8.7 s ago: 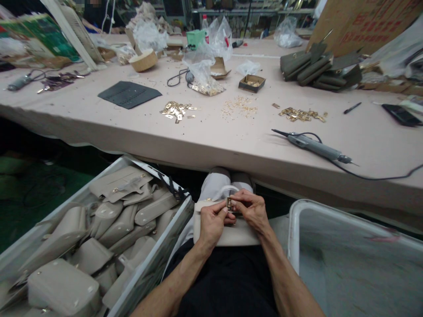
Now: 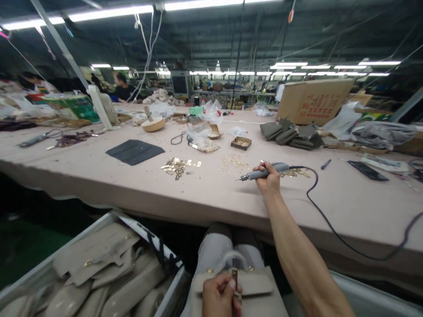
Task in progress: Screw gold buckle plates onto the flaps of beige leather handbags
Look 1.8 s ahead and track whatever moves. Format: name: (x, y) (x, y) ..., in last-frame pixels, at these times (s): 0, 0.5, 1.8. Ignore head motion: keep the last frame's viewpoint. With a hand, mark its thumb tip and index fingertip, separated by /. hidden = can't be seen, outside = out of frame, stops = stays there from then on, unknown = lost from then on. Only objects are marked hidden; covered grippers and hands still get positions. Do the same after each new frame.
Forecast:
beige leather handbag: (246, 298) (245, 313) outside
gold buckle plate: (235, 279) (234, 278) (232, 288)
grey electric screwdriver: (266, 172) (283, 247) (252, 264)
left hand: (239, 271)/(240, 285) (237, 282)/(241, 288) (235, 288)/(239, 296)
right hand: (265, 161)/(269, 163) (268, 241)/(273, 240) (227, 273)/(234, 272)

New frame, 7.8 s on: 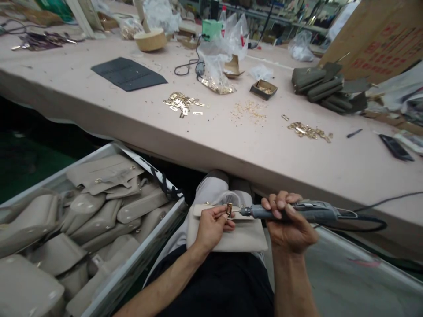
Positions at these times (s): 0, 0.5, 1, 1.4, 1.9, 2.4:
beige leather handbag: (231, 233) (230, 235) (228, 237) stops
grey electric screwdriver: (294, 212) (279, 220) (265, 226) (259, 222) (254, 222) (290, 225)
left hand: (230, 214)/(233, 208) (230, 215)/(233, 209) (231, 217)/(234, 211) (230, 218)/(234, 213) (231, 220)/(236, 219) (230, 219)/(230, 210)
right hand: (288, 209)/(290, 204) (267, 217)/(271, 213) (243, 222)/(246, 220) (234, 220)/(239, 221) (225, 226)/(231, 227) (283, 234)/(282, 226)

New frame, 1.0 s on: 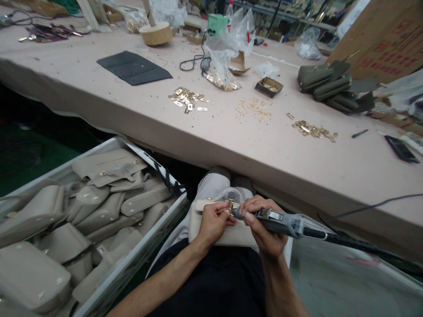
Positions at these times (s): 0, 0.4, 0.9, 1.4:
grey electric screwdriver: (270, 219) (264, 215) (259, 215) (295, 217)
right hand: (247, 215)/(250, 213) (239, 213)/(243, 214) (230, 218)/(235, 219) (288, 226)/(287, 218)

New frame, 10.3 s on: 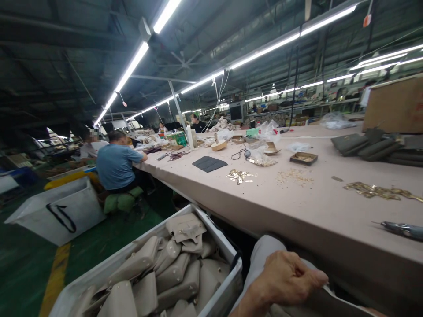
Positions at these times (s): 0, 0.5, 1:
beige leather handbag: (324, 306) outside outside
left hand: (333, 291)/(324, 296) outside/(325, 304) (327, 316)/(324, 314)

